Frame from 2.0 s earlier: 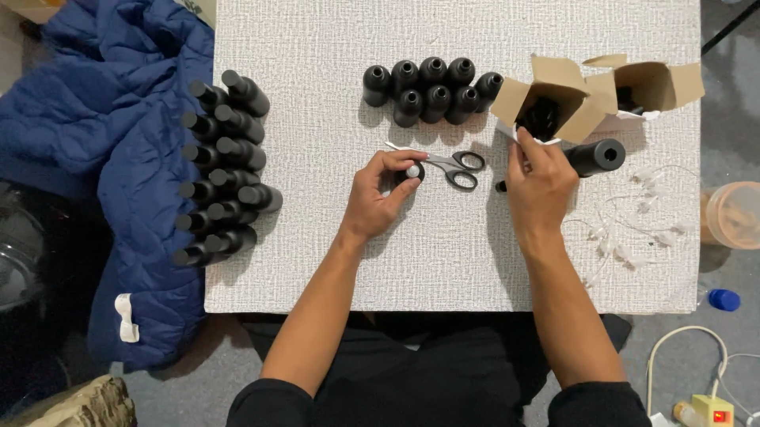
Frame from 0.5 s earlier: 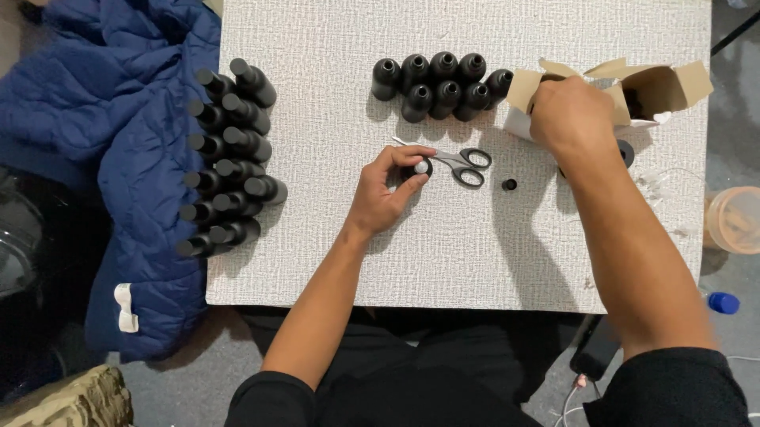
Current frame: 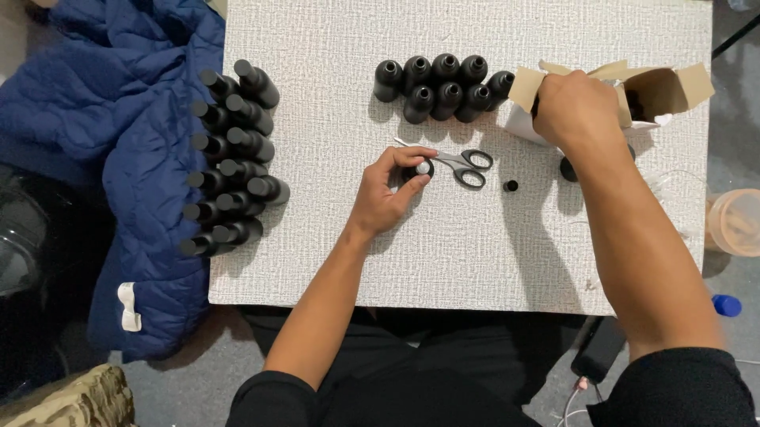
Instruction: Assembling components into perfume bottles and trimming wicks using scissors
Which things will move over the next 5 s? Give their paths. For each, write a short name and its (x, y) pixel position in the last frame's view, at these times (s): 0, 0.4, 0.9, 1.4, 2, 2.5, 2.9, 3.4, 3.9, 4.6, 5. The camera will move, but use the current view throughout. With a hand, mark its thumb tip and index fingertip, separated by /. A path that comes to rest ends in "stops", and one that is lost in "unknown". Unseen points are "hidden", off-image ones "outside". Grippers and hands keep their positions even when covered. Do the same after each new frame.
open white cardboard box of parts: (540, 109) (546, 107) (558, 105) (559, 111) (554, 125) (550, 134) (554, 130) (554, 126) (561, 115) (547, 142) (550, 143)
right hand: (559, 112)/(558, 120) (551, 106)/(546, 93) (528, 202)/(523, 198) (532, 151)/(535, 137) (533, 170)/(536, 156) (524, 178)/(534, 172) (525, 172)/(531, 165) (522, 172)/(534, 163) (547, 148)/(539, 138) (521, 181)/(529, 174) (521, 188)/(534, 182)

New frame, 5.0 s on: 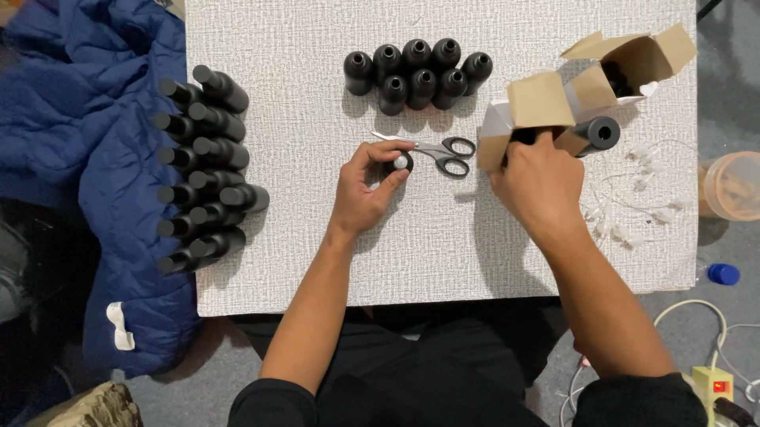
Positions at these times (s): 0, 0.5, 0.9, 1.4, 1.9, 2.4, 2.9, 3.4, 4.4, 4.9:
open white cardboard box of parts: (531, 125) (529, 122) (527, 120) (540, 79) (537, 72) stops
small black collar ring: (494, 172) (494, 172) (494, 172) (494, 172) (494, 172) (494, 161) (441, 150) (440, 148) (422, 167) (424, 174)
left hand: (410, 169)/(399, 159) (411, 169)/(400, 160) (410, 169)/(398, 160) (410, 171)/(398, 159) (409, 172)/(399, 156) (408, 165)/(400, 157) (409, 162)/(403, 152) (410, 163)/(402, 153) (414, 172)/(399, 143) (422, 178)/(419, 162)
right hand: (505, 174)/(517, 166) (501, 173)/(515, 167) (502, 172)/(509, 161) (511, 113)/(522, 94) (516, 134)/(516, 133) (490, 167)/(493, 153) (446, 157)/(445, 144) (448, 153)/(442, 144) (417, 176)/(424, 161) (425, 181)/(435, 162)

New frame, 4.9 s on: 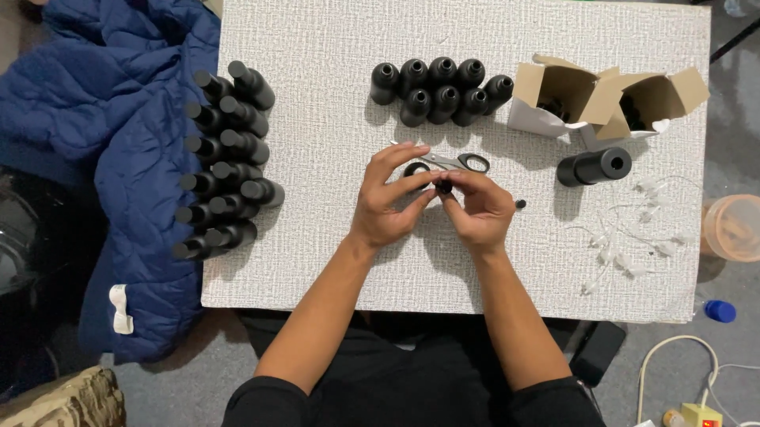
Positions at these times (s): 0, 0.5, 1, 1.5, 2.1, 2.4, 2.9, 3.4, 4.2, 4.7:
black perfume bottle with spray pump: (416, 173) (417, 177) (416, 178) (416, 177) (416, 176) (417, 176) (416, 176) (417, 176) (405, 177) (402, 183)
small black collar ring: (443, 186) (464, 186) (498, 179) (524, 175) (561, 168) hidden hidden hidden (447, 157) (439, 170)
small black spray nozzle cap: hidden hidden (505, 211) (529, 163) (533, 178) stops
left hand: (441, 189)/(441, 174) (436, 190)/(429, 164) (428, 187)/(423, 162) (427, 181)/(421, 156) (434, 189)/(425, 154) (436, 188)/(428, 156) (437, 186)/(428, 157) (436, 187)/(429, 160) (429, 177)/(425, 151) (427, 177)/(428, 162)
right hand: (441, 193)/(453, 175) (460, 195)/(468, 173) (502, 186)/(503, 165) (534, 168)/(529, 154) (585, 171)/(568, 163) (513, 210)/(533, 198) (520, 208)/(532, 210) (520, 206)/(531, 202) (448, 166)/(459, 136) (444, 171)/(443, 161)

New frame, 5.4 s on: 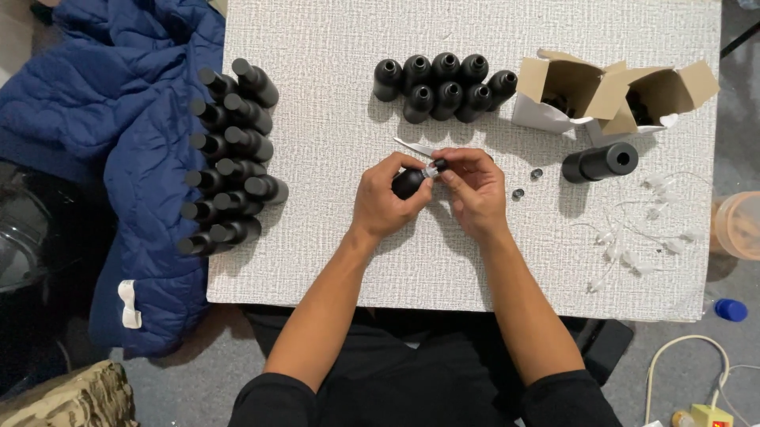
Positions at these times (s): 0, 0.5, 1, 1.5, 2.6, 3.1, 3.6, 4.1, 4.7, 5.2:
black perfume bottle with spray pump: (410, 181) (415, 174) (420, 168) (419, 170) (415, 171) (415, 172) (412, 167) (411, 167) (396, 171) (411, 178)
black cylindrical pressing tool: (601, 163) (601, 163) (601, 163) (601, 163) (601, 163) (601, 163) (601, 163) (619, 166) (490, 170) (494, 170)
small black collar ring: (441, 165) (441, 162) (448, 156) (451, 158) (441, 165) (441, 164) (438, 157) (438, 159) (423, 168) (439, 176)
left hand: (434, 180)/(423, 169) (440, 174)/(426, 162) (446, 168)/(436, 155) (449, 182)/(440, 155) (444, 176)/(437, 159) (444, 174)/(442, 160) (438, 168)/(437, 155) (437, 171)/(436, 157) (421, 182)/(422, 162) (435, 186)/(436, 168)
right hand: (443, 168)/(449, 156) (442, 168)/(448, 157) (446, 162)/(454, 153) (453, 160)/(457, 155) (435, 170)/(441, 167) (439, 167)/(445, 174) (621, 163)/(645, 171) (630, 151)/(681, 159) (488, 182)/(520, 149) (501, 177)/(520, 149)

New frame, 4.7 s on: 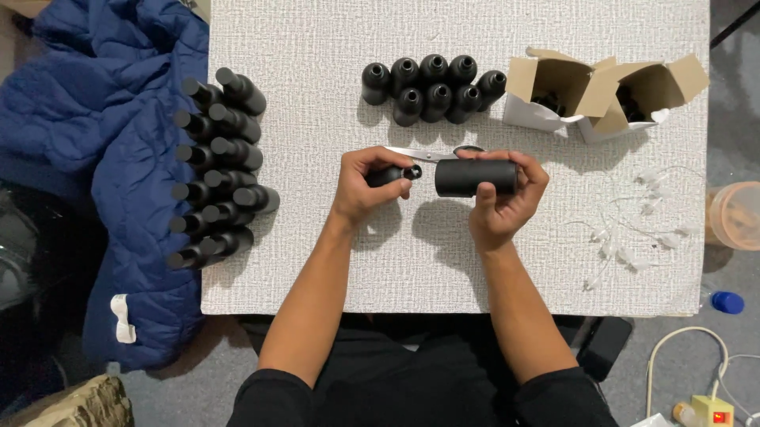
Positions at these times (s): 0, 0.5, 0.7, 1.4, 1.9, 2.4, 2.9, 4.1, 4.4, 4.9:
black perfume bottle with spray pump: (386, 176) (401, 182) (404, 183) (406, 186) (404, 196) (397, 199) (396, 201) (403, 197) stops
black cylindrical pressing tool: (476, 177) (479, 176) (480, 174) (469, 177) (464, 197) (460, 202) stops
small black collar ring: (413, 172) (429, 180) (433, 182) (430, 182) hidden hidden hidden hidden hidden hidden
left hand: (411, 186)/(411, 166) (426, 190)/(426, 172) (430, 194)/(430, 174) (418, 190)/(424, 174) (407, 185)/(416, 182) (396, 181)/(426, 182) (391, 170)/(438, 165) (403, 169)/(438, 170) (404, 171)/(432, 171) (411, 180)/(433, 170)
right hand: (477, 186)/(509, 151) (490, 180)/(509, 150) (490, 171)/(507, 148) (462, 171)/(493, 158) (459, 196)/(493, 186) (457, 197)/(470, 192) (463, 191)/(439, 190) (455, 187)/(437, 188) (456, 185)/(437, 185) (461, 184)/(447, 184)

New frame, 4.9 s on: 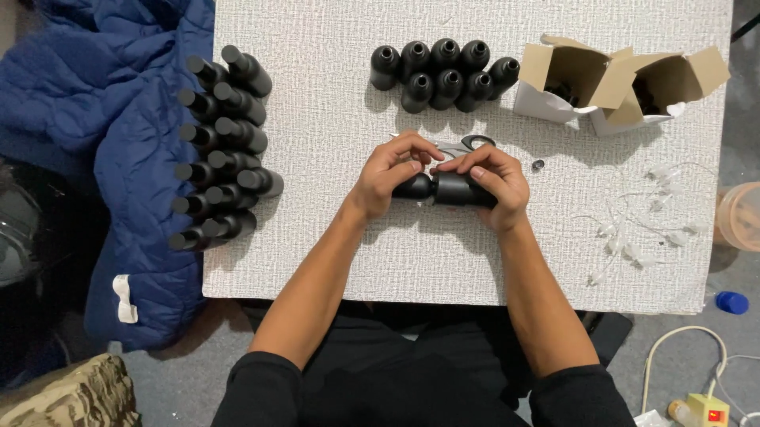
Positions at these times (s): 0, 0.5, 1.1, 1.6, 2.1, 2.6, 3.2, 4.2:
black perfume bottle with spray pump: (412, 186) (416, 180) (408, 154) (422, 161) (416, 162) (420, 155) (415, 153) (417, 164)
black cylindrical pressing tool: (467, 190) (480, 182) (503, 158) (624, 154) (608, 154) stops
small black collar ring: hidden (441, 180) (429, 137) (439, 151) (427, 157) (432, 149) (430, 144) (435, 156)
small black spray nozzle cap: hidden hidden hidden (519, 184) (519, 184) (520, 186) (463, 129) (443, 148)
left hand: (419, 166)/(442, 157) (423, 165)/(429, 140) (436, 172)/(429, 130) (440, 176)/(441, 144) (434, 171)/(432, 152) (438, 167)/(435, 144) (434, 155)/(437, 140) (435, 162)/(434, 152)
right hand: (471, 172)/(456, 172) (545, 148)/(481, 174) (546, 152)/(530, 135) (652, 155)/(677, 159) (589, 144)/(630, 137) (512, 182)/(521, 173) (459, 133)/(460, 124) (451, 153)/(452, 143)

